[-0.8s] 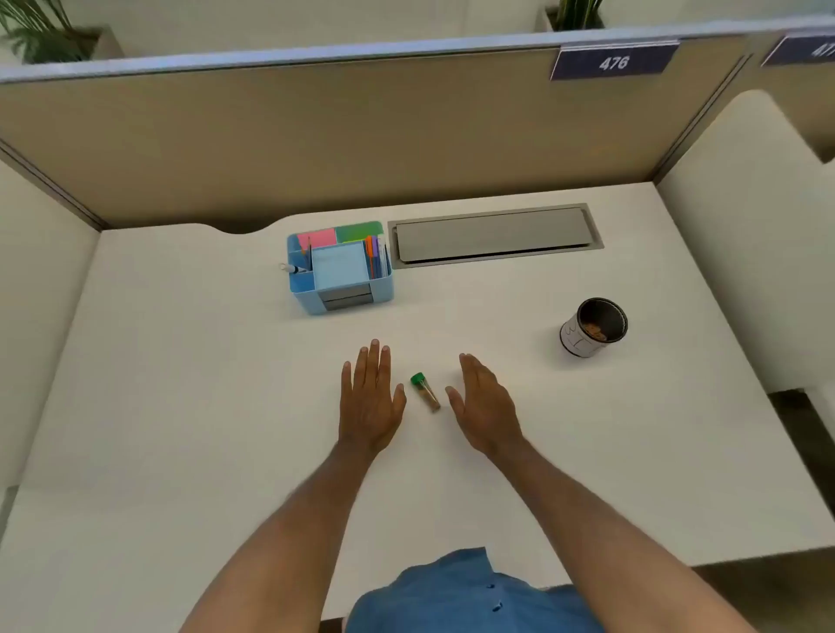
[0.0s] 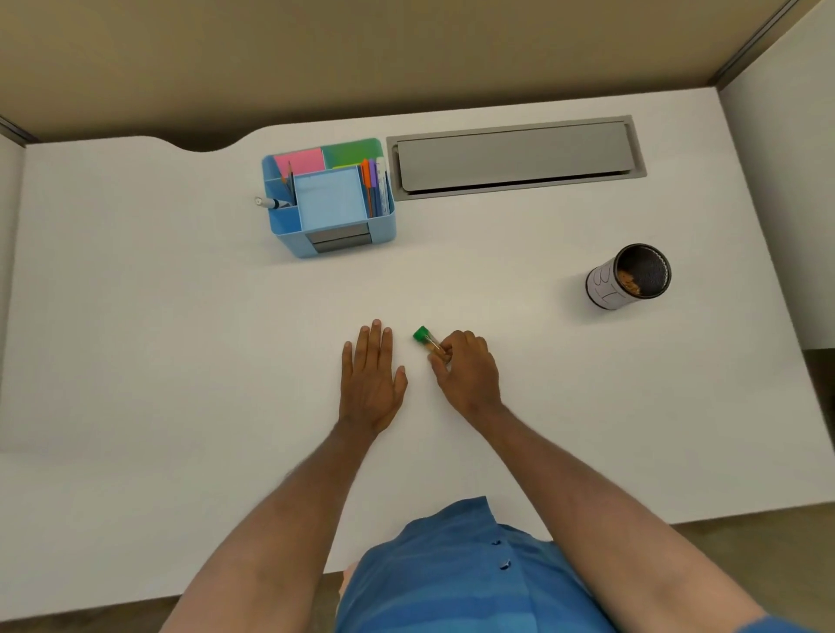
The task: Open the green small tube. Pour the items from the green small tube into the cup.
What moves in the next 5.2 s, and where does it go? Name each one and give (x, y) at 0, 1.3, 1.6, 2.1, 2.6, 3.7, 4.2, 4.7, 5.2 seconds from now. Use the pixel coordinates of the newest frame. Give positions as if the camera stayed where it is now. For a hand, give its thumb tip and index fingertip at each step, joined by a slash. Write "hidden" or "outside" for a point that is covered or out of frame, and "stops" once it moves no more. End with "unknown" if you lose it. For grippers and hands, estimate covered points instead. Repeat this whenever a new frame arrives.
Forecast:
small clear tube: (437, 348) (489, 368) (497, 369) (519, 367) (592, 344) (686, 288) (677, 287) (691, 300) (622, 331)
green tube cap: (421, 334) (469, 353) (477, 356) (485, 351) (441, 356) stops
left hand: (397, 368)/(383, 331) (470, 361)/(471, 348) (476, 363)/(478, 351) (480, 355)/(482, 343) (448, 365)/(442, 354) (658, 303)/(634, 246) (649, 299)/(629, 248) (588, 310)/(569, 264) (458, 370)/(441, 340)
right hand: (434, 357)/(446, 356) (471, 370)/(470, 358) (480, 374)/(476, 360) (503, 368)/(503, 350) (569, 350)/(574, 331) (676, 295)/(674, 276) (666, 299)/(667, 275) (670, 309)/(675, 291) (599, 336)/(607, 319)

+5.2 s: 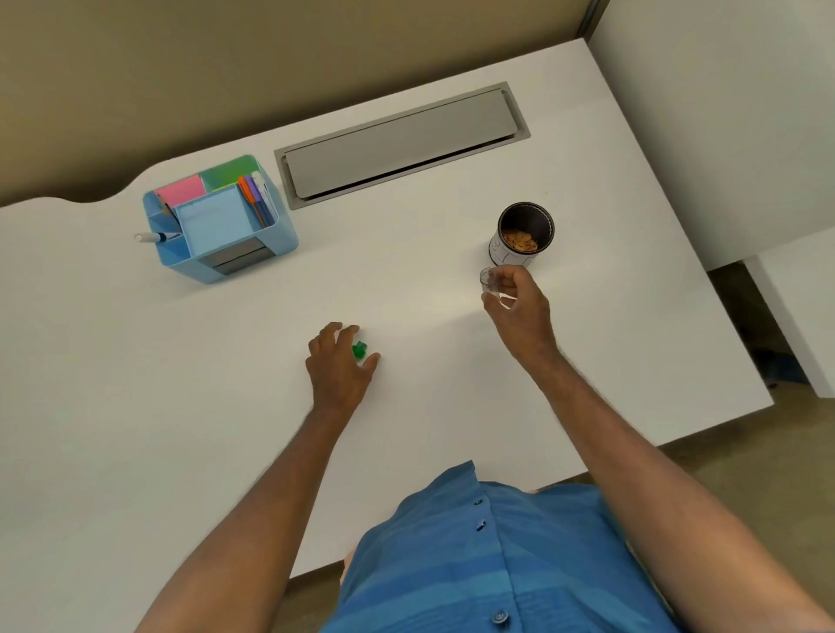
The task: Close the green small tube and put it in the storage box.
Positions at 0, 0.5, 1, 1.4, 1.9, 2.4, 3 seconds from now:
small clear tube: (497, 288) (420, 331) (394, 359) (383, 359) (359, 355) (279, 323) (170, 234)
green tube cap: (359, 350) (357, 351) (372, 359) (356, 358) (336, 355) (265, 316) (164, 225)
left hand: (374, 359)/(355, 334) (363, 360)/(355, 349) (372, 368)/(372, 348) (356, 367)/(358, 354) (337, 367)/(335, 349) (268, 322)/(262, 303) (155, 257)/(152, 258)
right hand: (489, 298)/(490, 280) (415, 341)/(412, 323) (398, 367)/(385, 347) (377, 370)/(369, 352) (352, 366)/(347, 349) (279, 334)/(263, 303) (163, 240)/(157, 219)

